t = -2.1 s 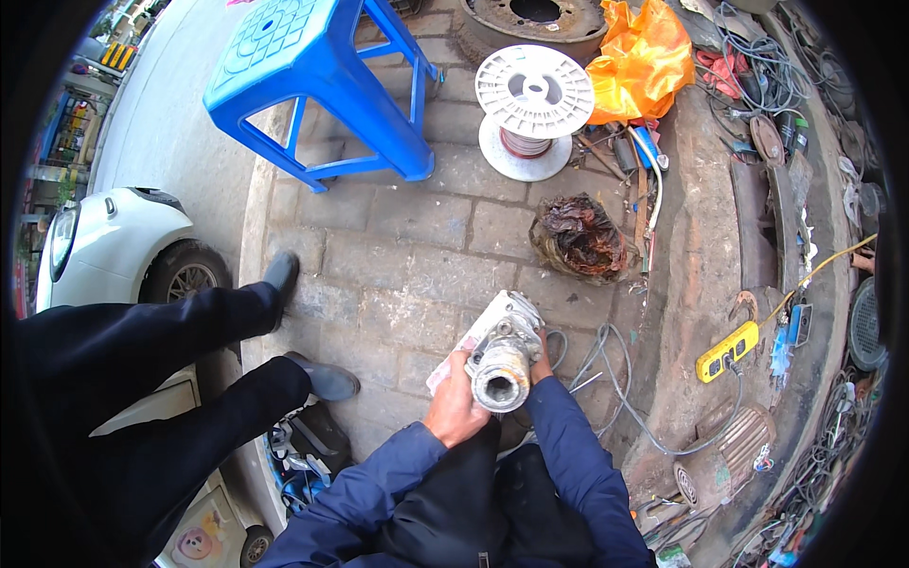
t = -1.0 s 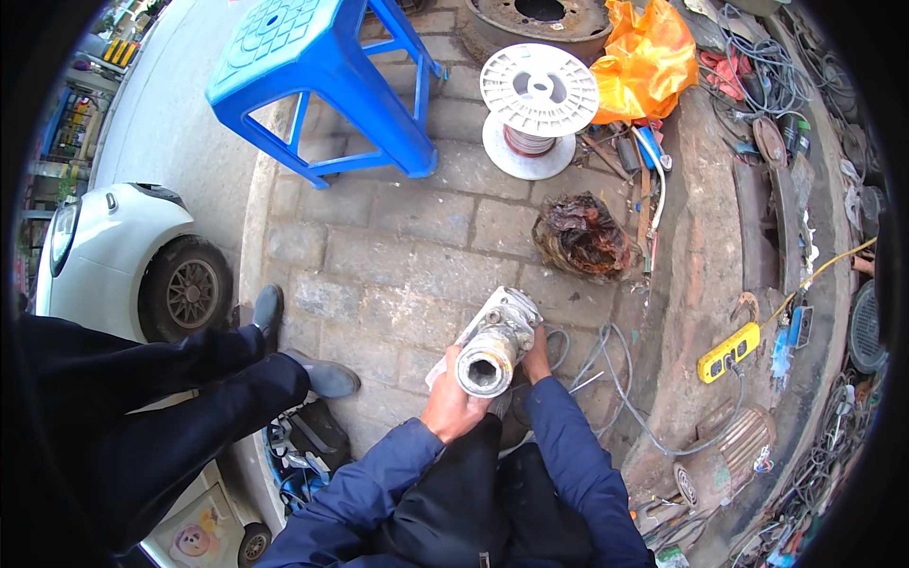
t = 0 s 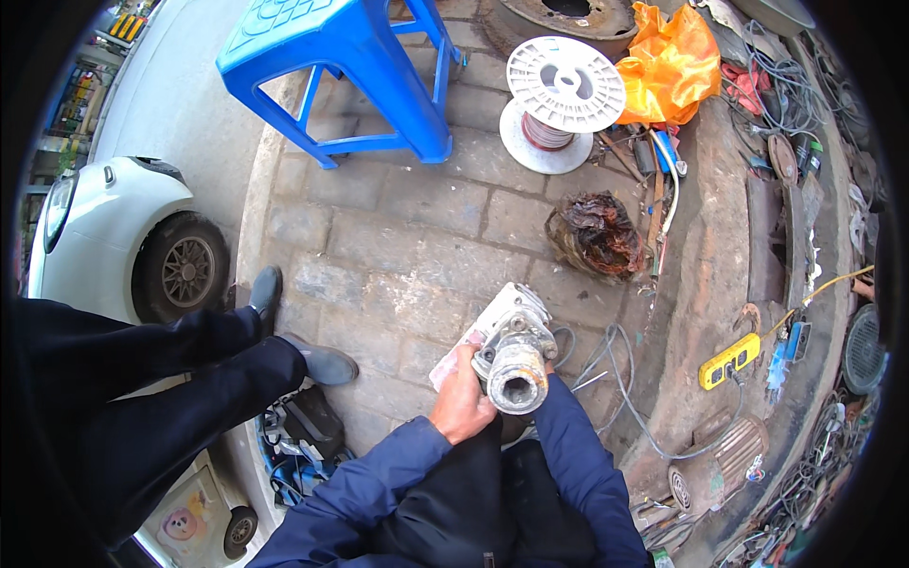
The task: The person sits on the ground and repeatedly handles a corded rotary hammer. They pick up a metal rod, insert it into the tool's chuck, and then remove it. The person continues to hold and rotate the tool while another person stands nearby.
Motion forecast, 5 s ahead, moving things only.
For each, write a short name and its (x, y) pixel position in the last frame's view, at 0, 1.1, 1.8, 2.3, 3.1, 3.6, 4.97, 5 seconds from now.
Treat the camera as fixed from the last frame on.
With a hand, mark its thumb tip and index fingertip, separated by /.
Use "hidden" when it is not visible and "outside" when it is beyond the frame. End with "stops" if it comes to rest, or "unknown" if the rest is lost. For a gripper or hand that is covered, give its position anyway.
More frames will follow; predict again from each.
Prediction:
gray corded rotary hammer: (507, 345) (500, 338) (409, 313) (435, 301) (553, 307) (573, 307) (409, 292) (411, 293)
left hand: (495, 384)/(477, 338) (497, 387)/(479, 338) (405, 363)/(390, 337) (408, 354)/(405, 349) (538, 338)/(537, 344) (563, 326)/(561, 332) (389, 337)/(381, 318) (394, 340)/(385, 321)

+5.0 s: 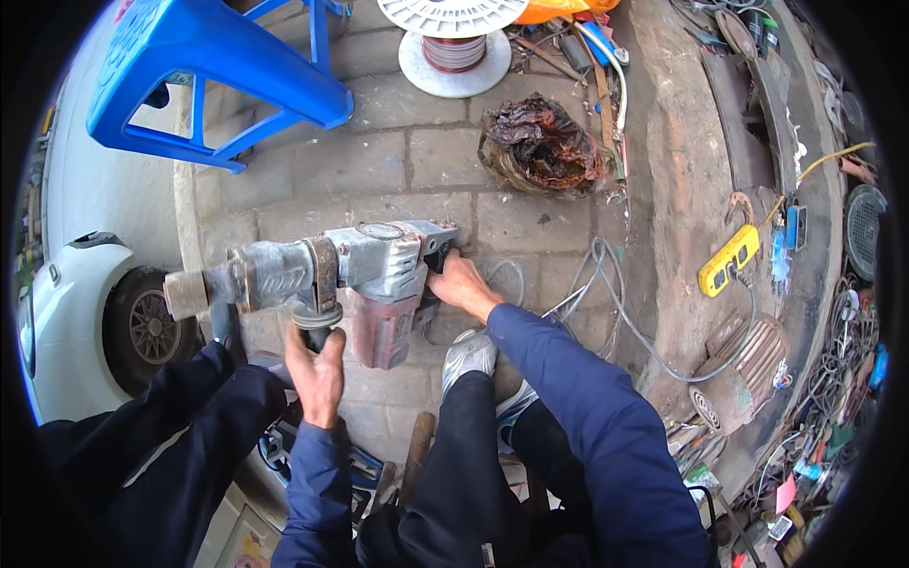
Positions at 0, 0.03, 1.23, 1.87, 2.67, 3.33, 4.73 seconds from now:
gray corded rotary hammer: (348, 273) (350, 273) (404, 276) (444, 282) (458, 268) (450, 268) (442, 269)
T-handled metal rod: (562, 305) (562, 305) (562, 305) (645, 420) hidden hidden hidden
left hand: (335, 331)/(322, 313) (342, 333)/(327, 314) (425, 342)/(405, 309) (451, 338)/(427, 313) (466, 340)/(432, 311) (464, 337)/(431, 313) (456, 337)/(418, 302)
right hand: (423, 269)/(451, 260) (427, 271)/(451, 261) (563, 337)/(568, 327) (684, 415)/(671, 371) unknown

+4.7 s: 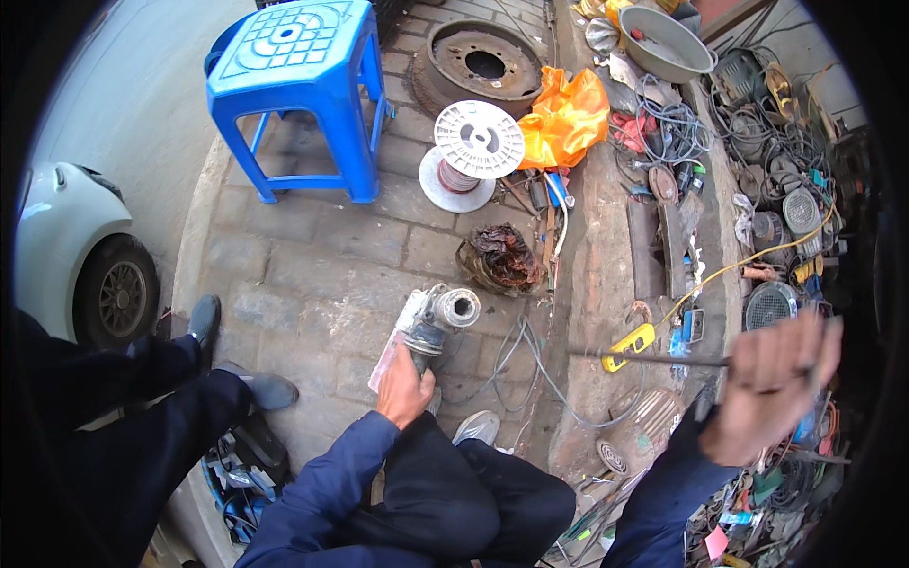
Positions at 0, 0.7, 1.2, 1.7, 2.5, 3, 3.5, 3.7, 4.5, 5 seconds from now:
gray corded rotary hammer: (426, 321) (420, 343) (412, 344) (405, 333) (357, 324) (359, 323) (356, 318) (359, 319) (362, 315) (368, 318)
T-handled metal rod: (696, 361) (498, 406) (521, 382) stops
left hand: (426, 370)/(404, 341) (422, 382)/(419, 363) (420, 389)/(420, 366) (408, 380)/(404, 359) (367, 369)/(358, 349) (370, 367)/(361, 346) (367, 361)/(359, 337) (374, 363)/(361, 341) (381, 359)/(366, 337) (389, 360)/(378, 335)
right hand: (821, 324)/(791, 370) (497, 404)/(491, 421) (501, 406)/(513, 408) (459, 360)/(473, 358) (407, 326)/(418, 319) (406, 324)/(416, 317) stops

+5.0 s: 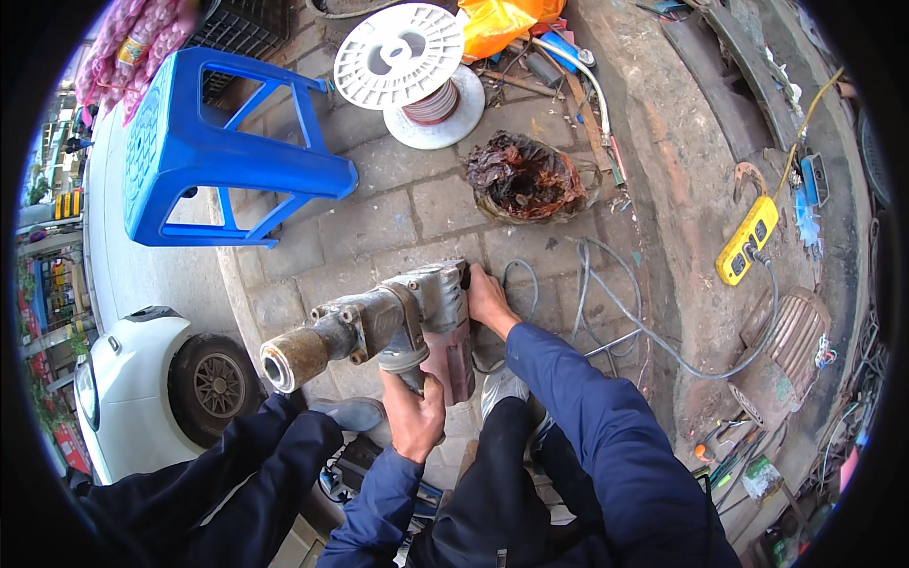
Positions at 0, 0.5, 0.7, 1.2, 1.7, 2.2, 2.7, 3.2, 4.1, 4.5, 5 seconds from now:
gray corded rotary hammer: (402, 321) (401, 329) (419, 325) (478, 317) (457, 322) (467, 319) (468, 323) (464, 334) (424, 322) (436, 327) (423, 324)
left hand: (425, 374)/(403, 349) (428, 383)/(407, 359) (439, 376)/(416, 361) (477, 382)/(434, 346) (461, 382)/(452, 359) (463, 380)/(446, 353) (467, 383)/(444, 352) (462, 399)/(438, 362) (444, 389)/(417, 381) (429, 398)/(406, 372) (432, 361)/(375, 309)
right hand: (463, 288)/(472, 276) (464, 289)/(475, 278) (464, 289)/(479, 274) (483, 282)/(479, 275) (476, 287)/(478, 277) (485, 281)/(485, 276) (486, 283)/(485, 280) (483, 290)/(483, 287) (472, 300)/(484, 290) stops

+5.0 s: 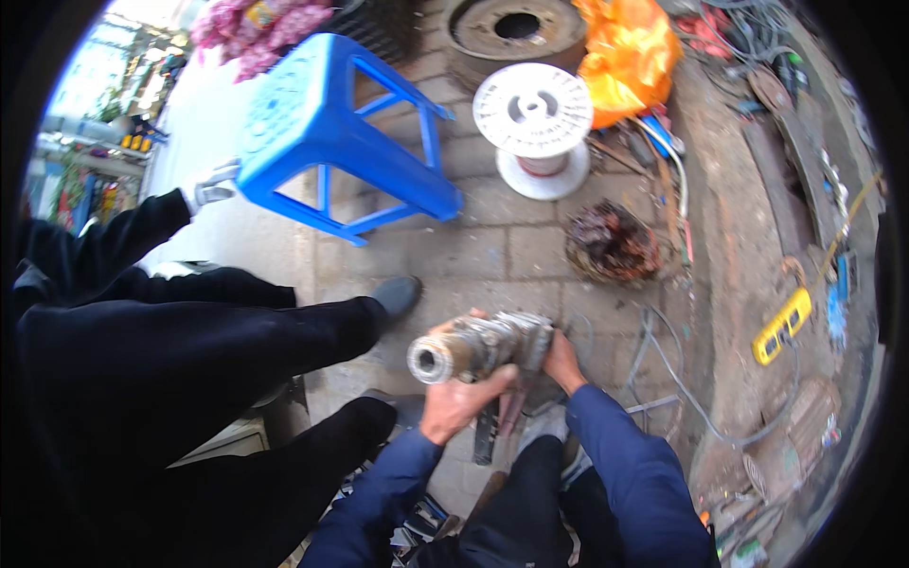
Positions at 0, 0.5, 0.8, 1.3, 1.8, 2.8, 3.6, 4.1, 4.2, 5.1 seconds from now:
gray corded rotary hammer: (494, 351) (520, 348) (513, 341) (529, 337) (532, 328) (527, 344) (520, 342) (519, 343) (519, 343) (536, 333)
left hand: (514, 378)/(473, 323) (539, 371)/(508, 312) (535, 367)/(506, 309) (545, 360)/(512, 307) (547, 358)/(514, 303) (547, 364)/(513, 308) (541, 360)/(504, 307) stops
right hand: (536, 341)/(546, 334) (534, 337)/(539, 324) (531, 339)/(538, 322) (538, 334)/(543, 320) (548, 325)/(543, 317) (537, 337)/(541, 323) (535, 336)/(540, 323) (535, 338)/(541, 324) (537, 337)/(542, 324) (545, 331)/(546, 320)

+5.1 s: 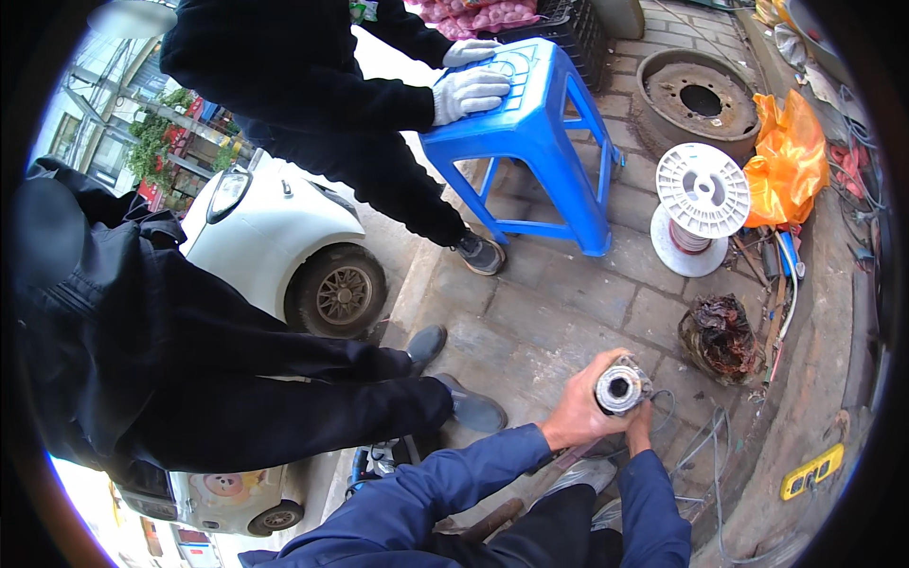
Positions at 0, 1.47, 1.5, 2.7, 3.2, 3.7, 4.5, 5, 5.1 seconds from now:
gray corded rotary hammer: (623, 389) (610, 412) (611, 412) (609, 419) (606, 416) (618, 411) (603, 393) stops
left hand: (637, 407)/(627, 350) (622, 419)/(614, 355) (622, 419)/(614, 355) (623, 423)/(614, 359) (624, 422)/(615, 358) (625, 417)/(617, 360) (624, 412)/(614, 358) stops

